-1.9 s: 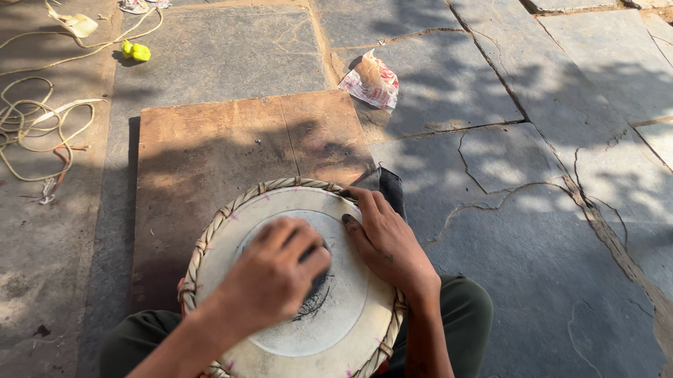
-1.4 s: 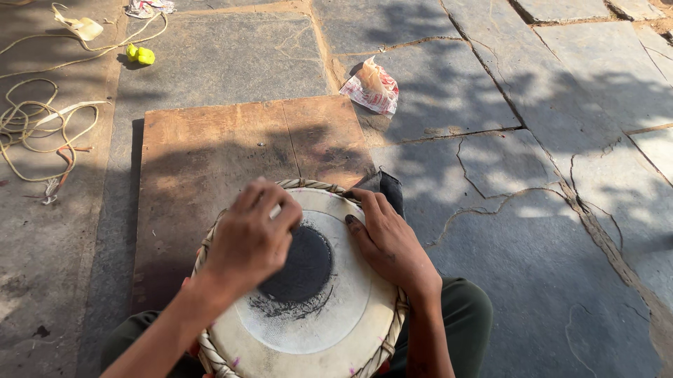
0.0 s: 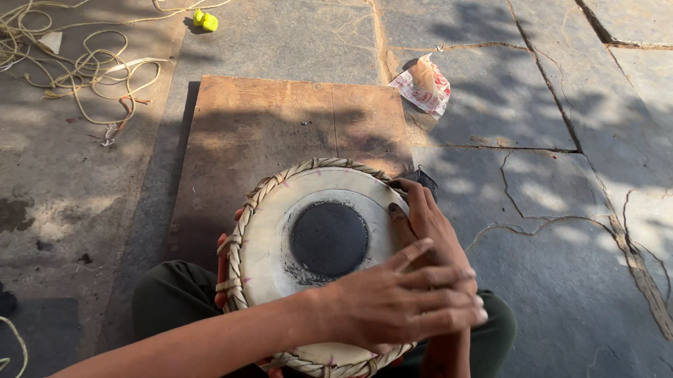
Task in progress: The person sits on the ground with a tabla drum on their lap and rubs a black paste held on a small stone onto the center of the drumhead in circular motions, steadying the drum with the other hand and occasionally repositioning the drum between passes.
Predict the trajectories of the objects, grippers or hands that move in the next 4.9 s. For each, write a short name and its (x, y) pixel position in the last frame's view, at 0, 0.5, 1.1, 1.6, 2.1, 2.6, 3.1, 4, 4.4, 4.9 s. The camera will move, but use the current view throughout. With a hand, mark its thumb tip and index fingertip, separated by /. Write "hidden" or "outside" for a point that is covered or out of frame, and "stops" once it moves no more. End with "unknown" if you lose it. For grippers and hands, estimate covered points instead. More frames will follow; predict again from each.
tabla drum with black center and braided rim: (328, 268) (329, 268) (331, 268) (319, 259) (317, 248) (321, 259) (320, 258) (326, 260) (322, 259) (319, 260)
left hand: (392, 290)/(448, 261) (387, 272)/(410, 273) (324, 254)/(357, 253) (305, 252)/(300, 212) (249, 183)/(250, 147) (261, 203)/(280, 170) (276, 207)/(283, 172) (289, 210)/(300, 165) (291, 209)/(301, 175) (290, 206)/(300, 172)
right hand: (394, 218)/(398, 186) (398, 216)/(399, 187) (400, 213)/(404, 190) (316, 266)/(317, 223) (270, 219)/(260, 184) (264, 224)/(255, 193) (242, 245)/(230, 214) (270, 228)/(266, 190) (276, 239)/(263, 203) (269, 294)/(274, 249)

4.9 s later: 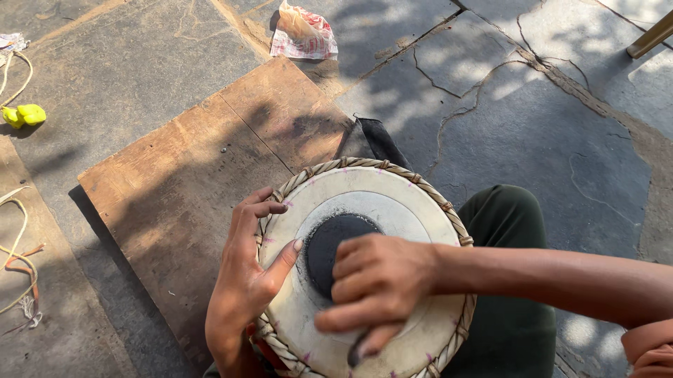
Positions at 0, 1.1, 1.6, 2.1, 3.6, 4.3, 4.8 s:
left hand: (296, 245)/(280, 207) (296, 246)/(274, 214) (297, 245)/(275, 214) (297, 245)/(278, 216) (295, 244)/(260, 206) (274, 227)/(267, 202) (272, 222)/(267, 198)
right hand: (354, 342)/(324, 300) (374, 366)/(337, 321) (333, 318)/(315, 275) (350, 268)/(339, 228) (314, 284)/(344, 269) (287, 314)/(304, 277) (303, 248)/(317, 230)

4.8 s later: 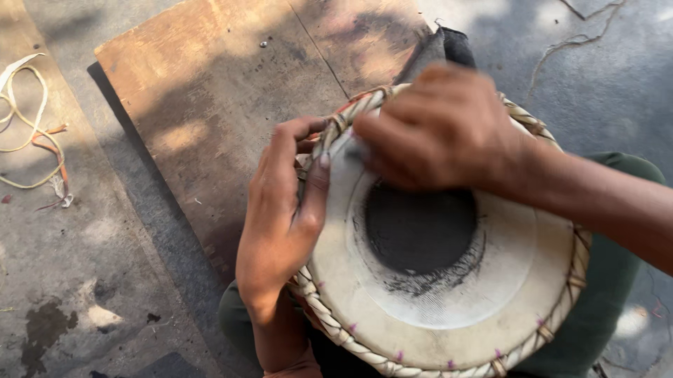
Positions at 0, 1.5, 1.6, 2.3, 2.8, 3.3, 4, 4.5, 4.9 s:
tabla drum with black center and braided rim: (436, 233) (483, 290) (493, 299) (478, 290) (461, 283) (462, 279) (460, 257) (459, 273) (458, 248)
left hand: (323, 155)/(320, 121) (350, 282)/(352, 169) (361, 302)/(360, 173) (369, 310)/(365, 168) (394, 305)/(371, 176) (385, 296)/(370, 173) (393, 236)/(375, 163) (395, 258)/(382, 180) (375, 246)/(371, 177)
right hand: (358, 197)/(382, 179) outside outside outside outside (591, 348)/(630, 264) (631, 363)/(641, 302) outside (621, 275)/(610, 205)

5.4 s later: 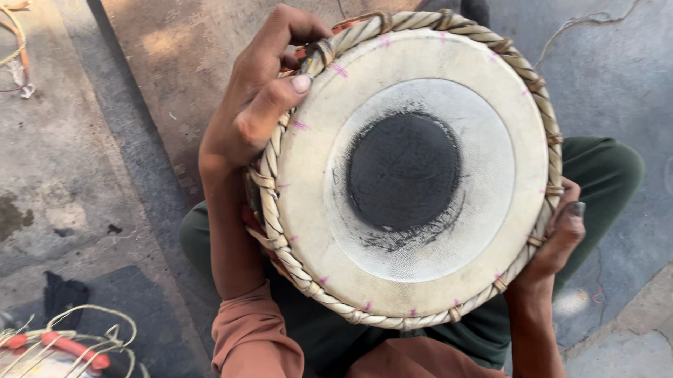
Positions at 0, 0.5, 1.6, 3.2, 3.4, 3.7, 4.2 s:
tabla drum with black center and braided rim: (408, 173) (395, 160) (396, 155) (388, 137) (387, 141) (383, 140) (375, 147)
small smooth black stone: hidden (422, 315) (422, 315) (422, 315) (422, 315) (424, 304) (427, 292)
left hand: (294, 95)/(319, 40) (288, 46)/(318, 6) (472, 144)/(468, 56) (466, 229)/(457, 199) (459, 303)/(455, 301) (418, 298)/(404, 275) (423, 271)/(422, 261)
right hand: (582, 217)/(536, 186) (564, 215)/(532, 178) (513, 23)/(460, 23) (498, 12)/(442, 15) (494, 15)/(439, 21) (492, 3)/(437, 8) (498, 17)/(440, 20)

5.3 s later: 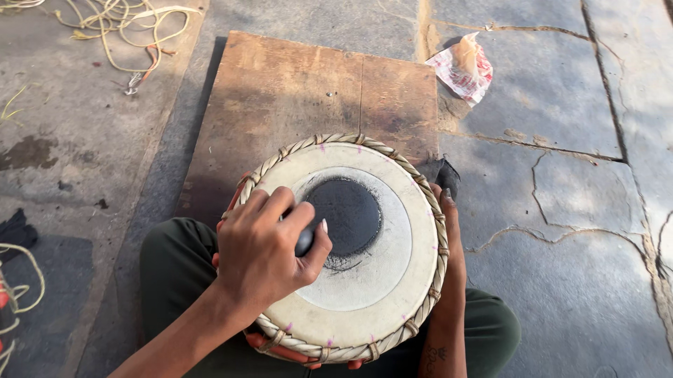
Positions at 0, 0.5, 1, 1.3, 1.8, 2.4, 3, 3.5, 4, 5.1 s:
tabla drum with black center and braided rim: (336, 248) (334, 252) (322, 251) (324, 247) (324, 250) (321, 249) (325, 248) stops
left hand: (319, 227)/(305, 222) (400, 258)/(399, 258) (358, 249)/(362, 245) (373, 193)/(383, 196) (374, 265)/(368, 267) (360, 261)/(353, 262) (342, 237)/(341, 237) (364, 275)/(364, 277) (360, 234)/(356, 237) (363, 283)/(354, 279)
right hand: (446, 193)/(417, 182) (449, 199)/(416, 189) (441, 195)/(406, 188) (441, 195)/(407, 185) (437, 196)/(410, 194) (439, 196)/(409, 194) (437, 199)/(409, 197) (438, 201)/(409, 198) (440, 200)/(411, 196) (439, 205)/(412, 203)

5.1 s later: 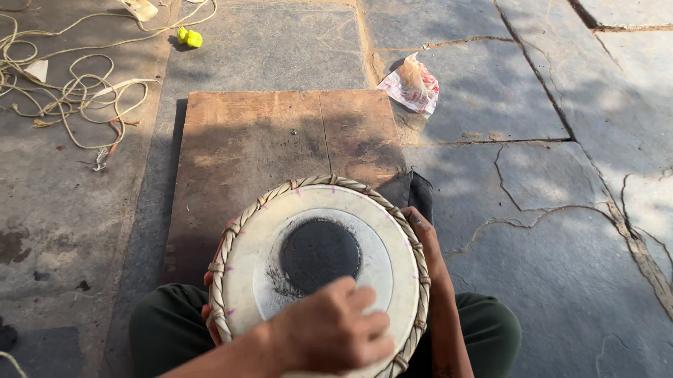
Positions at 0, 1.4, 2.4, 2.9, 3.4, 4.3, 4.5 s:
tabla drum with black center and braided rim: (320, 280) (311, 277) (320, 279) (326, 281) (336, 286) (334, 290) (328, 290)
left hand: (359, 312)/(349, 310) (314, 281)/(309, 277) (341, 252)/(336, 255) (345, 247)/(340, 252) (353, 245)/(347, 246) (398, 250)/(389, 250) (365, 224)/(363, 227)
right hand: (417, 217)/(393, 220) (417, 221)/(390, 221) (421, 219)/(395, 222) (425, 222)/(402, 225) (433, 223)/(412, 223) (436, 228)/(415, 223) (430, 222)/(408, 224)

